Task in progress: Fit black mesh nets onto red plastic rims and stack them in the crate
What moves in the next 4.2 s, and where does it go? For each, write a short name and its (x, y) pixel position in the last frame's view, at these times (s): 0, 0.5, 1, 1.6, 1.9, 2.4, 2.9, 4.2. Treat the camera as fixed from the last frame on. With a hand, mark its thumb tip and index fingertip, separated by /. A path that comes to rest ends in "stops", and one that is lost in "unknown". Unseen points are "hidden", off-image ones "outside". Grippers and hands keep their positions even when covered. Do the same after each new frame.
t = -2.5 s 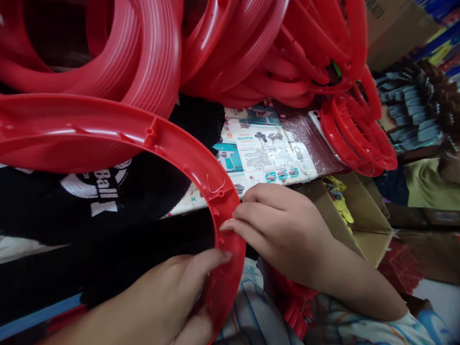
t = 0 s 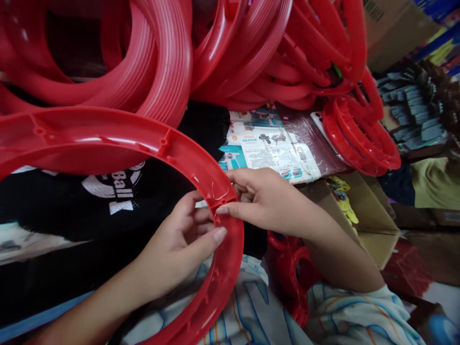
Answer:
red plastic rim: (90, 244) (88, 249) (89, 254) (98, 247) (103, 244) (101, 244) (95, 249) (77, 261)
left hand: (224, 223)/(218, 194) (223, 232)/(225, 215) (233, 240)/(232, 222) (234, 218)/(231, 208) (232, 217)/(225, 213) (228, 224)/(230, 213) (242, 222)/(235, 196) (225, 244)/(230, 231)
right hand: (220, 204)/(216, 195) (232, 200)/(231, 210) (223, 196)/(224, 206) (223, 207)/(229, 215) (222, 202)/(228, 211) (218, 191)/(224, 202) (218, 195)/(224, 201) (211, 201)/(216, 207)

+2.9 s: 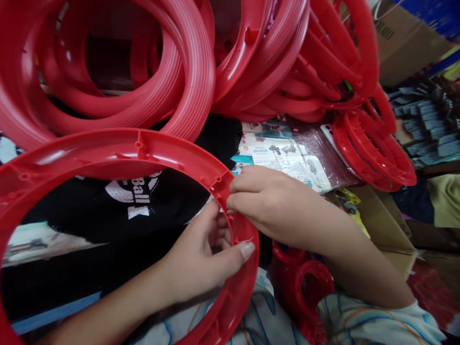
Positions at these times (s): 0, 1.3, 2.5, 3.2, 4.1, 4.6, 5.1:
red plastic rim: (119, 257) (100, 267) (105, 269) (113, 265) (112, 265) (112, 267) (110, 269)
left hand: (254, 236)/(247, 209) (236, 257)/(239, 243) (225, 248)/(227, 245) (226, 250)/(232, 229) (234, 229)/(239, 230) (235, 232)/(237, 233) (236, 231)/(231, 208)
right hand: (232, 207)/(237, 214) (224, 213)/(227, 219) (228, 233)/(244, 239) (233, 226)/(236, 235) (226, 208)/(232, 220) (221, 204)/(230, 211) (222, 197)/(226, 206)

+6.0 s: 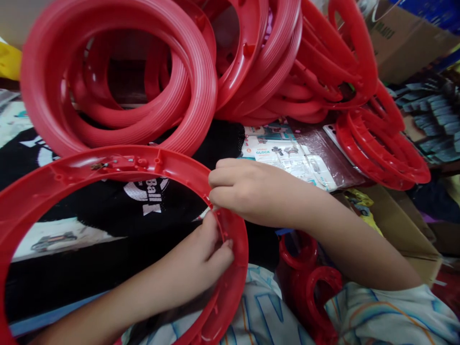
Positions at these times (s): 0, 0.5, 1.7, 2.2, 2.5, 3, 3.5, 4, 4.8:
red plastic rim: (115, 265) (120, 264) (112, 243) (110, 248) (103, 252) (98, 260) (93, 256) (90, 263) (99, 260)
left hand: (231, 235)/(238, 222) (238, 241)/(242, 222) (225, 226)/(228, 209) (221, 204)/(218, 187) (222, 222)/(227, 205) (223, 232)/(227, 211) (211, 209)/(208, 195) (215, 227)/(219, 208) (215, 209)/(218, 195)
right hand: (215, 196)/(224, 205) (218, 203)/(230, 211) (206, 187)/(211, 197) (211, 186)/(216, 191) (206, 198)/(216, 206) (202, 199)/(209, 206) (193, 184)/(204, 190) (188, 200)/(197, 206) (204, 186)/(205, 191)

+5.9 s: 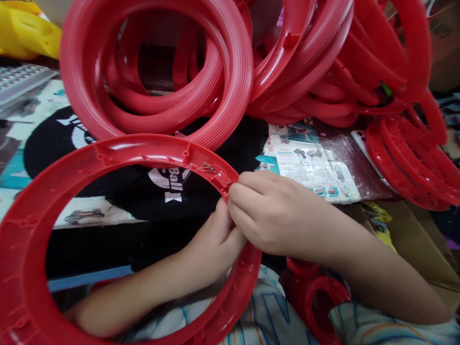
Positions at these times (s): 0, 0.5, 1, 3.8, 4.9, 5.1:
red plastic rim: (131, 249) (127, 252) (124, 262) (298, 199) stops
black mesh net with white logo: (157, 176) (157, 176) (157, 176) outside hidden (318, 207)
left hand: (250, 215)/(250, 210) (244, 220)/(246, 201) (246, 219)/(244, 195) outside/(247, 322) (319, 300)/(319, 295) (305, 154)/(290, 162)
right hand: (233, 207)/(242, 217) (234, 194)/(232, 194) (241, 207)/(226, 205) unknown

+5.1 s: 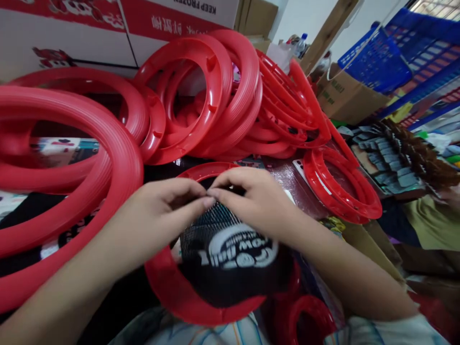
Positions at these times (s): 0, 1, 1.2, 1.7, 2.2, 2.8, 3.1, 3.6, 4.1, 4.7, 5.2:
red plastic rim: (219, 244) (207, 240) (206, 241) (207, 240) (206, 241) (205, 245) (208, 244) (202, 243) (203, 245) (203, 252) (203, 252)
black mesh net with white logo: (234, 249) (215, 219) (216, 219) (216, 218) (217, 217) (218, 218) (217, 218) (220, 218) stops
left hand: (214, 204)/(210, 207) (195, 175)/(194, 182) (193, 178)/(192, 184) (193, 177)/(193, 178) (195, 180)/(208, 174) (197, 183)/(210, 178) (195, 181)/(209, 176) (198, 188)/(216, 176) (198, 189)/(218, 179) (200, 194)/(217, 177) (217, 193)/(220, 178)
right hand: (211, 194)/(207, 200) (199, 174)/(207, 180) (200, 175)/(207, 180) (206, 171)/(209, 177) (214, 169)/(216, 175) (217, 171)/(221, 177) (220, 174)/(222, 177) (228, 171)/(227, 177) (229, 173)/(229, 179) stops

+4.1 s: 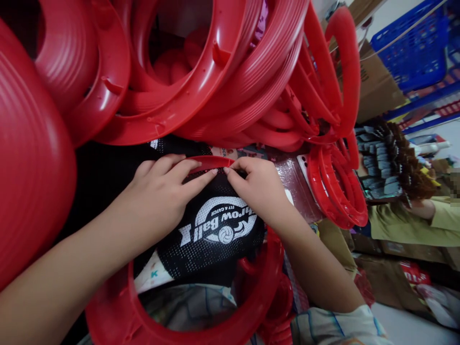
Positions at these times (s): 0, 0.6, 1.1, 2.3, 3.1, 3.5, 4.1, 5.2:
red plastic rim: (187, 259) (187, 268) (188, 267) (189, 253) (190, 253) (190, 249) (191, 248) (195, 257)
left hand: (184, 186)/(212, 173) (186, 193)/(211, 171) (210, 193)/(216, 171) (217, 192)/(234, 174) (218, 192)/(234, 175) (220, 193)/(234, 176) (219, 193)/(234, 177) (216, 194)/(232, 177)
right hand: (229, 168)/(227, 175) (228, 167)/(228, 173) (228, 168)/(228, 176) (246, 172)/(244, 180) (248, 178)/(244, 184) (254, 183)/(249, 190) (256, 185)/(250, 192) (256, 184)/(260, 192)

